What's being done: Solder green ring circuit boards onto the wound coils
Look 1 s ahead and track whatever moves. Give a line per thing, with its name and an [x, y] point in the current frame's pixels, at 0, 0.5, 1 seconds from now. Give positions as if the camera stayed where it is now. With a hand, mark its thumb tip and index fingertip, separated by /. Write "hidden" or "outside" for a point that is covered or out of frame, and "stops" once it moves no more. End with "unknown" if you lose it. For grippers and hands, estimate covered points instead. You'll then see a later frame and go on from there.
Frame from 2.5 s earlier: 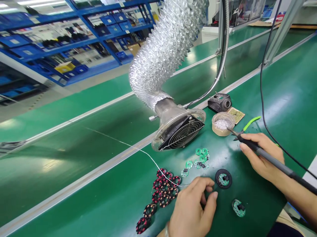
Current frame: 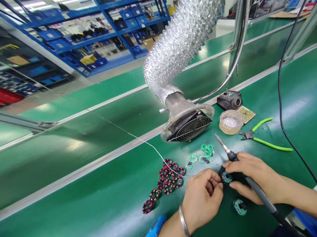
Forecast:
left hand: [219, 186]/[221, 188] [224, 184]/[225, 179] [225, 182]/[224, 178]

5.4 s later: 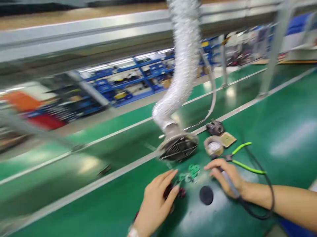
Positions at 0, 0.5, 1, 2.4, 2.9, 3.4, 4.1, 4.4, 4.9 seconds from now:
soldering iron: [226, 178] [210, 176] [208, 173] [215, 184] [211, 202] [217, 186] [213, 177] [207, 174] [209, 175]
left hand: [174, 191]/[179, 176] [186, 192]/[191, 182] unknown
right hand: [214, 173]/[208, 171] [199, 176]/[196, 172] [201, 172]/[199, 170] [209, 187]/[202, 185] [204, 202]/[198, 204] [206, 195]/[203, 189] [204, 179]/[199, 173] [199, 176]/[195, 169] [201, 180]/[195, 171]

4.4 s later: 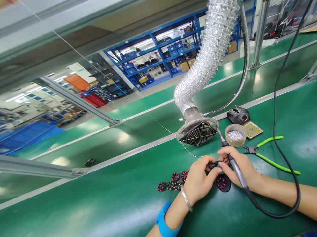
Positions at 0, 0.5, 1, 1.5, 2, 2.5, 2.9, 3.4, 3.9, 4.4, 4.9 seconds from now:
soldering iron: [233, 162] [236, 164] [237, 170] [245, 167] [269, 188] [260, 195] [259, 193] [259, 194] [262, 194] stops
green ring circuit board: [217, 164] [218, 166] [218, 168] [234, 164] stops
left hand: [215, 165]/[217, 166] [216, 167]/[218, 174] [218, 170]/[219, 183] [192, 157]/[194, 157] [214, 171]/[222, 172] [214, 167]/[223, 169] [216, 166]/[224, 169] [218, 165]/[224, 168] [217, 165]/[223, 168] [215, 167]/[225, 168] [215, 166]/[224, 168]
right hand: [223, 162]/[219, 155] [224, 166]/[220, 157] [225, 171]/[220, 162] [243, 166]/[229, 163] [256, 183]/[246, 170] [255, 192]/[245, 180] [254, 191]/[243, 180] [255, 191]/[245, 181] [257, 191]/[247, 181] [256, 190]/[245, 180] [258, 191]/[248, 181]

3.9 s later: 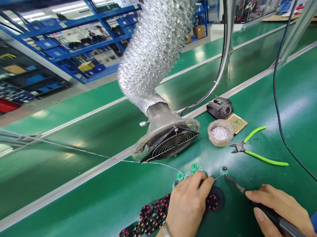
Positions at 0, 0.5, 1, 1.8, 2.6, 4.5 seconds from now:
soldering iron: [267, 211] [265, 211] [268, 211] [267, 212] [266, 213] [272, 201]
left hand: [207, 183]/[213, 180] [203, 182]/[216, 179] [203, 181]/[215, 179] [203, 182]/[216, 179] [203, 181]/[215, 179] [199, 184]/[205, 179]
right hand: [259, 206]/[248, 198] [258, 205]/[246, 198] [261, 206]/[249, 198] [260, 208]/[247, 199] [261, 208]/[247, 202] [264, 200]/[250, 188]

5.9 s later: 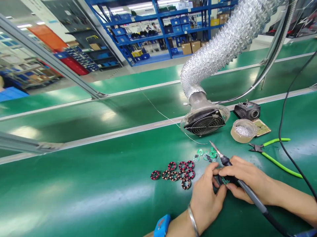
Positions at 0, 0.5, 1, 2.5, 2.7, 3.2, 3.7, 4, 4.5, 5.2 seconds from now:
soldering iron: [241, 183] [242, 184] [246, 185] [270, 215] [268, 214] [270, 214] [271, 189] [242, 182] [246, 185] [246, 195]
red and black wound coil: [221, 180] [225, 183] [226, 183] [226, 182] [226, 182] [226, 182] [226, 182] [226, 183] [227, 183] [224, 182]
left hand: [220, 188]/[218, 166] [221, 191]/[220, 171] [221, 185]/[225, 188] [219, 185]/[221, 190] [219, 186]/[221, 190] [219, 186]/[221, 192] [219, 185]/[221, 191] [219, 188]/[222, 193] [226, 185]/[222, 189] [223, 188]/[220, 189]
right hand: [231, 182]/[219, 176] [234, 182]/[219, 177] [232, 184]/[223, 181] [260, 209]/[249, 204] [258, 208]/[249, 203] [259, 211]/[250, 204] [255, 186]/[245, 172] [231, 179]/[220, 177] [232, 180]/[223, 178] [237, 190]/[223, 187]

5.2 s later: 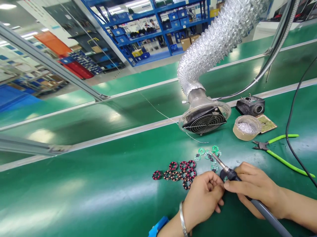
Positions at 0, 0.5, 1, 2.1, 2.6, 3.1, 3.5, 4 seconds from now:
soldering iron: [250, 197] [274, 194] [269, 190] [274, 181] [256, 182] [246, 187] [246, 187] [247, 195]
left hand: [225, 188]/[222, 189] [224, 189]/[223, 191] [225, 189]/[223, 191] [224, 189]/[223, 191] [231, 187]/[230, 178] [223, 189]/[222, 190] stops
right hand: [239, 190]/[224, 188] [258, 194]/[244, 191] [251, 186]/[242, 188] [260, 184]/[250, 176] [239, 177]/[232, 174] [236, 185]/[226, 177] [236, 184]/[224, 176] [236, 187]/[223, 183]

